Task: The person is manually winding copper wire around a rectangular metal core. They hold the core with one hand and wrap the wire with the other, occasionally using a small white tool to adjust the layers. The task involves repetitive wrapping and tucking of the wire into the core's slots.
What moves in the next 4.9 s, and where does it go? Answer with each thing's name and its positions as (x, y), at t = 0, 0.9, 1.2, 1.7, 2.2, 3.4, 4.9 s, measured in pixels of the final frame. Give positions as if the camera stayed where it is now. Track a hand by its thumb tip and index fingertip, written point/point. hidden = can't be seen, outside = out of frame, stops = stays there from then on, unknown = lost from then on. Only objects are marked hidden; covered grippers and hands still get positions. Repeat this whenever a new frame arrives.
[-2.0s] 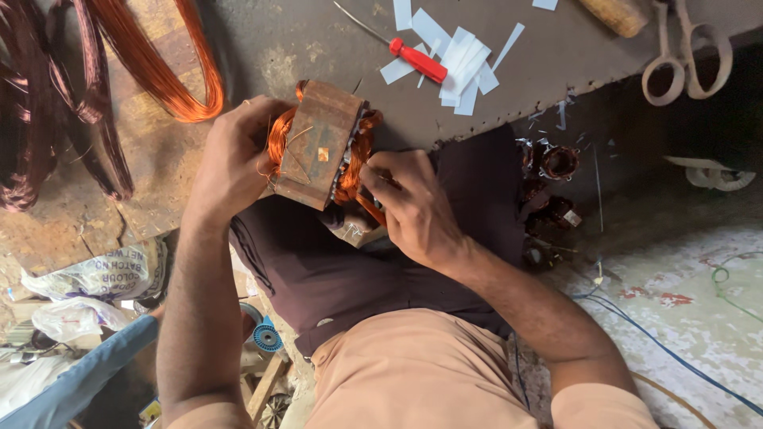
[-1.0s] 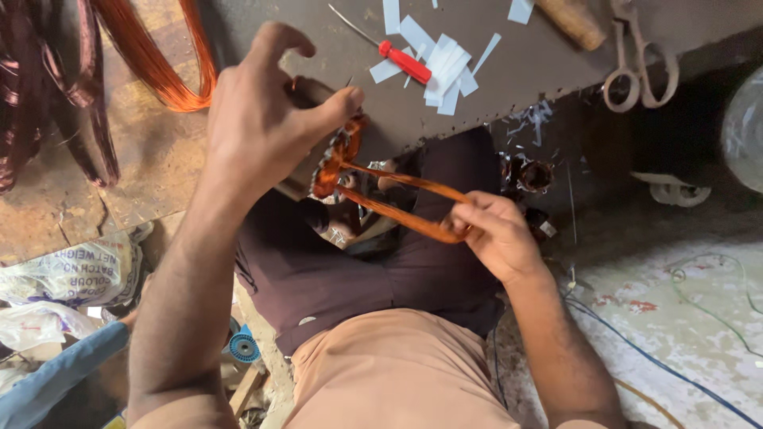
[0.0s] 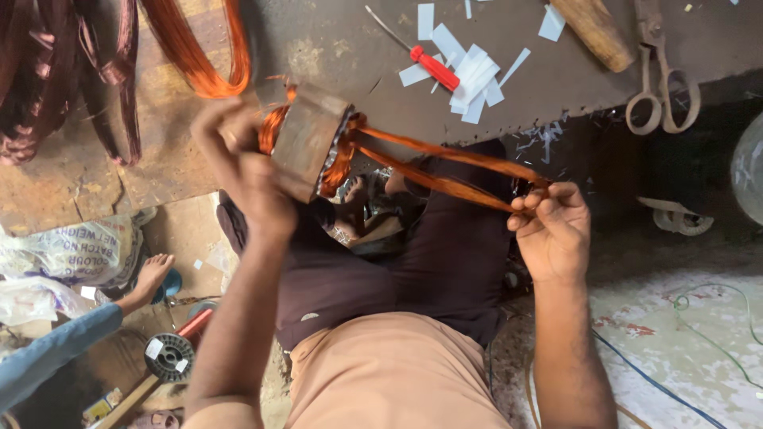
rectangular metal stator core: (309, 141) (309, 143) (309, 143) (309, 143) (309, 143) (309, 143) (333, 146)
orange copper wire coil: (451, 170) (449, 174) (399, 152) (524, 168) (448, 186) (397, 176) (409, 170)
left hand: (244, 134)/(234, 97) (258, 57)/(280, 47) (570, 217)/(535, 204) (609, 136)/(575, 131) (583, 139)/(557, 113) (377, 17)/(382, 32) (333, 145)/(341, 122)
right hand: (547, 203)/(553, 191) (549, 211)/(555, 203) (563, 232)/(564, 216) (431, 191)/(415, 174) (495, 208)/(486, 199) (376, 186)/(373, 178) (377, 173)/(376, 163)

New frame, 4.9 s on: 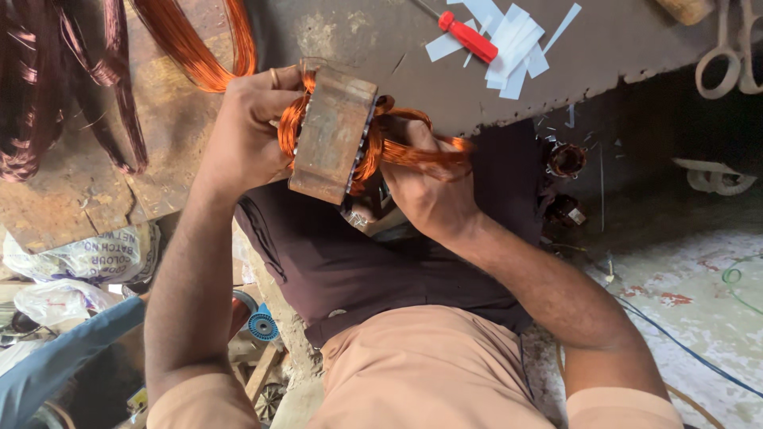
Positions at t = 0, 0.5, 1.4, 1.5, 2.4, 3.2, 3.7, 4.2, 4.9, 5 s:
orange copper wire coil: (420, 151) (420, 143) (414, 136) (413, 135) (409, 127) (404, 119) (402, 108) (406, 114) (403, 106) (406, 112)
left hand: (334, 129)/(340, 103) (323, 134)/(326, 109) (307, 129)/(311, 111) (300, 128)/(303, 111) (300, 122)/(298, 105) (279, 117)/(286, 96) (266, 125)/(276, 96) (274, 118)/(286, 95) (299, 146)/(295, 108) (297, 144)/(291, 109)
right hand: (384, 156)/(382, 146) (381, 156)/(387, 152) (375, 155)/(390, 152) (375, 154)/(395, 159) (375, 152)/(385, 147) (372, 150)/(385, 144) (394, 129)/(400, 141) (373, 145)/(382, 144) (371, 136)/(393, 132) (370, 139)/(390, 138)

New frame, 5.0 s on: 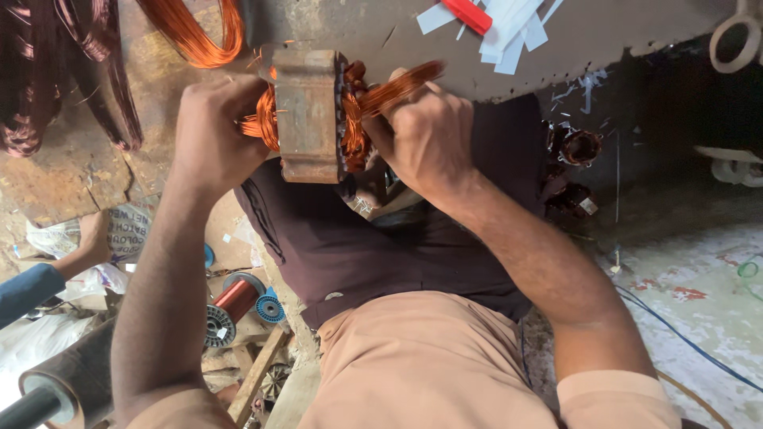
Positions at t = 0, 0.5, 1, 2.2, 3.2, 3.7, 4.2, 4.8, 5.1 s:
rectangular metal stator core: (308, 116) (309, 114) (309, 114) (319, 101) (317, 104) stops
orange copper wire coil: (398, 87) (398, 88) (396, 89) (400, 143) (392, 177) (401, 157) (398, 161) (388, 178) (385, 179)
left hand: (286, 123)/(278, 86) (279, 119)/(278, 81) (261, 111)/(261, 90) (261, 90)/(270, 48) (265, 117)/(306, 90) (267, 121)/(306, 89) (281, 119)/(305, 90) (287, 118)/(307, 100) (288, 124)/(307, 100)
right hand: (361, 117)/(382, 115) (365, 117)/(382, 124) (381, 142)/(379, 124) (417, 120)/(432, 111) (379, 117)/(381, 94) (410, 129)/(412, 113) (415, 130)/(416, 123) (384, 129)/(388, 111) (375, 132)/(378, 122)

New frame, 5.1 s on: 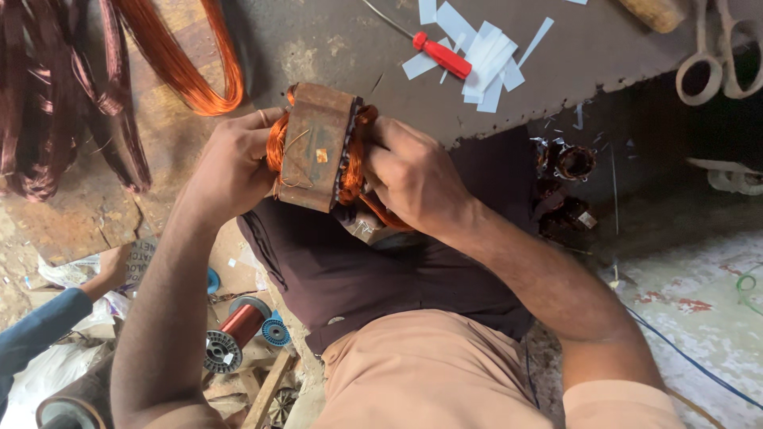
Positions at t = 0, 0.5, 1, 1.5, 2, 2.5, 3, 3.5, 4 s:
orange copper wire coil: (381, 211) (400, 202) (387, 222) (386, 219) (385, 216) (381, 210) (381, 212) (382, 211) (400, 206)
left hand: (290, 162)/(308, 140) (293, 162)/(309, 133) (298, 160)/(312, 140) (302, 154)/(312, 137) (306, 158)/(317, 133) (285, 143)/(292, 118) (284, 140)/(294, 115) (301, 141)/(308, 104) (301, 140)/(317, 103)
right hand: (371, 167)/(373, 159) (406, 165)/(407, 153) (375, 167)/(368, 153) (370, 166)/(373, 154) (369, 161)/(377, 157) (367, 159)/(375, 155) (370, 159)/(378, 157) (375, 165)/(378, 157) (419, 175)/(412, 165)

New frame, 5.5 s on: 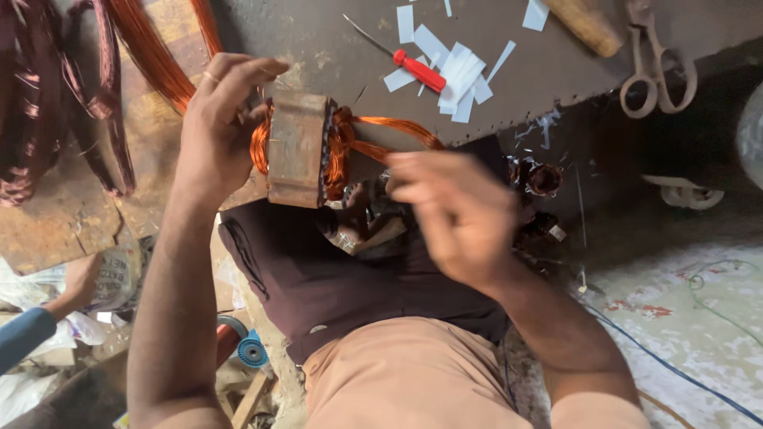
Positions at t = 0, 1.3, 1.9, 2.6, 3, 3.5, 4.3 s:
orange copper wire coil: (391, 137) (399, 149) (397, 126) (371, 157) (365, 149) (368, 140) (361, 142)
left hand: (270, 110)/(283, 75) (308, 114)/(305, 86) (306, 113)/(304, 85) (305, 123)/(307, 85) (295, 127)/(297, 74) (371, 163)/(347, 116) (290, 130)/(270, 83)
right hand: (420, 177)/(407, 153) (457, 163)/(441, 159) (448, 151)/(434, 104) (380, 195)/(379, 189) (370, 191)/(366, 180) (365, 189)/(365, 179) (366, 175)/(352, 166)

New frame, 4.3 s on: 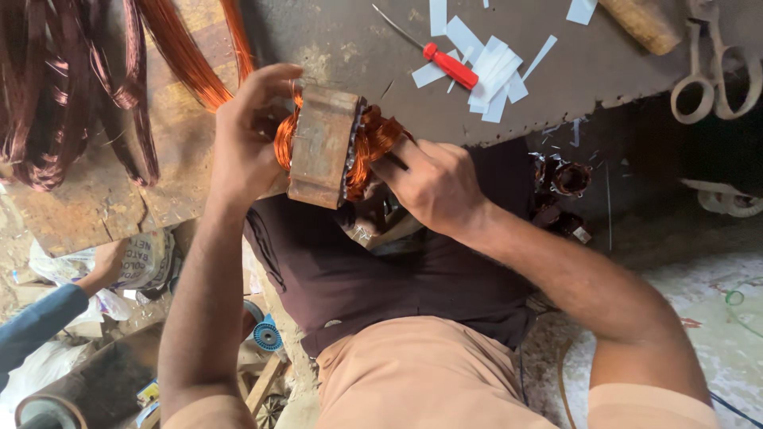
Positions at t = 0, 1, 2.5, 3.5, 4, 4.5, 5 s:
orange copper wire coil: (384, 136) (389, 137) (380, 124) stops
left hand: (313, 122)/(295, 73) (335, 157)/(347, 130) (336, 149)/(342, 124) (333, 141)/(338, 118) (326, 141)/(329, 112) (318, 142)/(319, 107) (313, 139)/(314, 118)
right hand: (388, 170)/(374, 161) (391, 175)/(379, 161) (388, 158)/(385, 149) (376, 153)/(379, 137) stops

